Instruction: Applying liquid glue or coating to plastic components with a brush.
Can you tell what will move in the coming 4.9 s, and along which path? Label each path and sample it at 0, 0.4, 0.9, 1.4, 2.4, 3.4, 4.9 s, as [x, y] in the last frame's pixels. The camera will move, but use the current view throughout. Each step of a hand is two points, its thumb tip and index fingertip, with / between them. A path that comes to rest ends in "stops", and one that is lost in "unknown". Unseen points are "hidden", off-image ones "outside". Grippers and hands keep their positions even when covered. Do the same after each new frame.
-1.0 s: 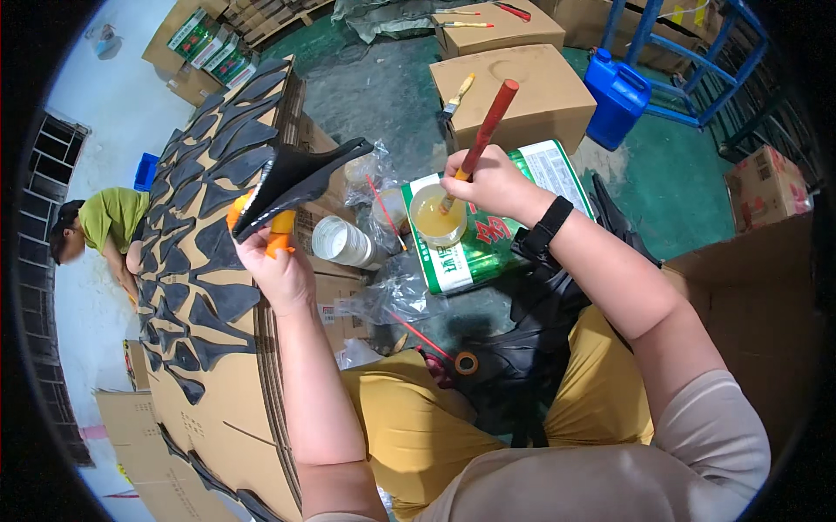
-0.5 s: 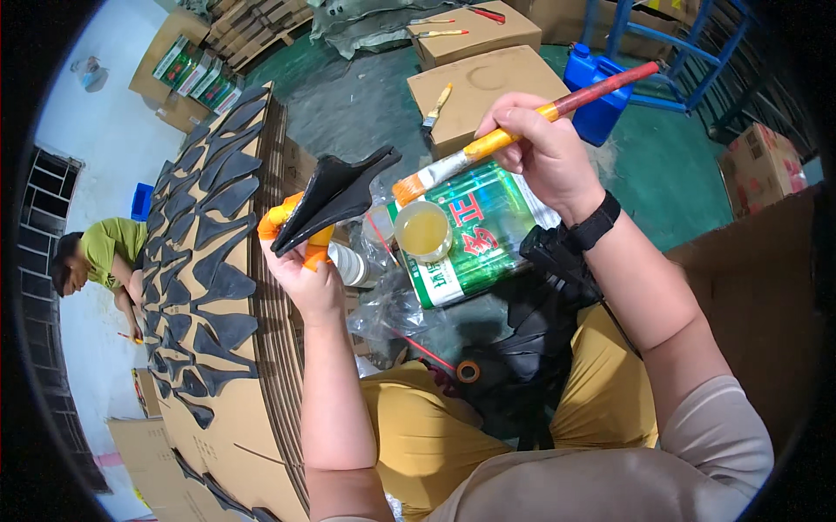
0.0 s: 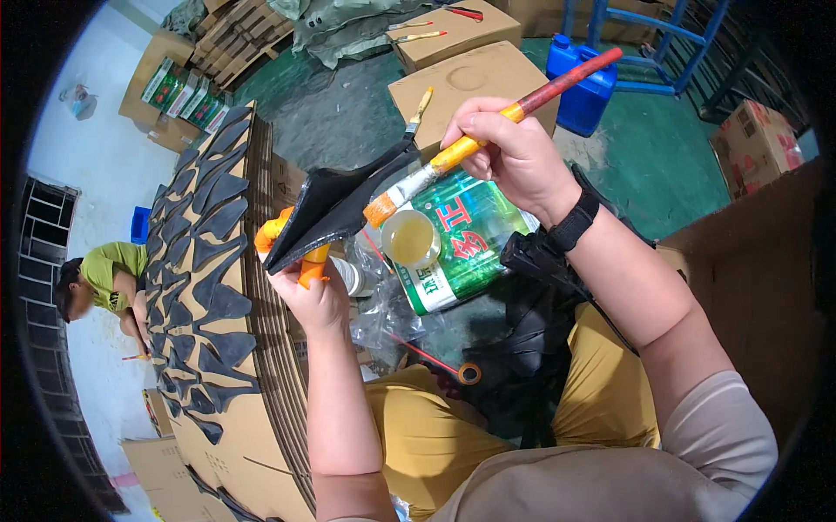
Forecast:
paintbrush with red and yellow handle: [490, 130] [492, 127] [493, 128] [495, 128] [473, 190] [389, 246] [416, 179]
stack of black curved plastic pieces: [329, 206] [323, 219] [298, 225] [281, 227] [249, 260] [347, 221] [298, 252]
left hand: [317, 251]/[277, 222] [306, 267]/[265, 237] [280, 281]/[253, 258] [260, 287]/[248, 265] [240, 280]/[223, 276] [370, 281]/[330, 261] [289, 281]/[259, 264]
right hand: [466, 120]/[450, 142] [464, 117]/[453, 135] [472, 112]/[459, 132] [468, 115]/[454, 132] [413, 194]/[402, 211] [346, 239]/[380, 209] [403, 216]/[410, 213]

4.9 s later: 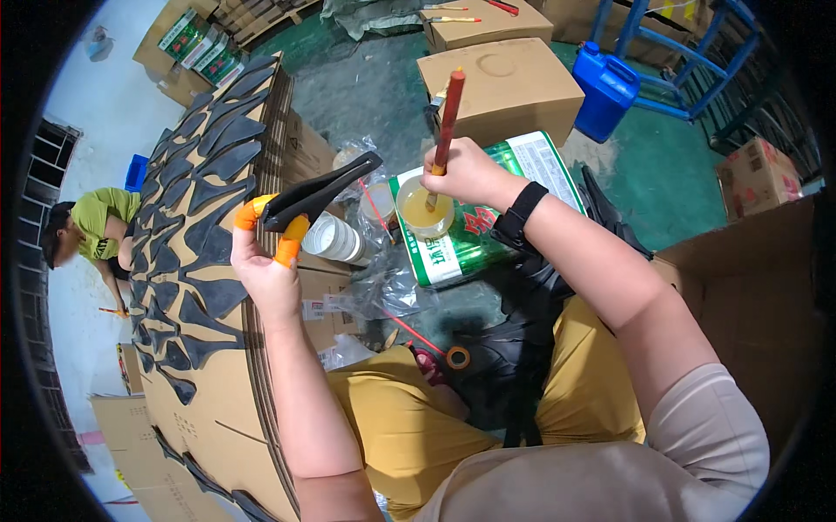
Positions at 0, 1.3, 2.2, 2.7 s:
paintbrush with red and yellow handle: [444, 144] [526, 82] [516, 89] [568, 77]
stack of black curved plastic pieces: [316, 193] [377, 173] [361, 186] [358, 187]
left hand: [301, 222]/[271, 200] [368, 197]/[345, 168] [351, 211]/[322, 178] [318, 222]/[287, 190]
right hand: [425, 178]/[432, 177] [481, 81]/[473, 99] [480, 82]/[472, 102] [530, 76]/[521, 93]

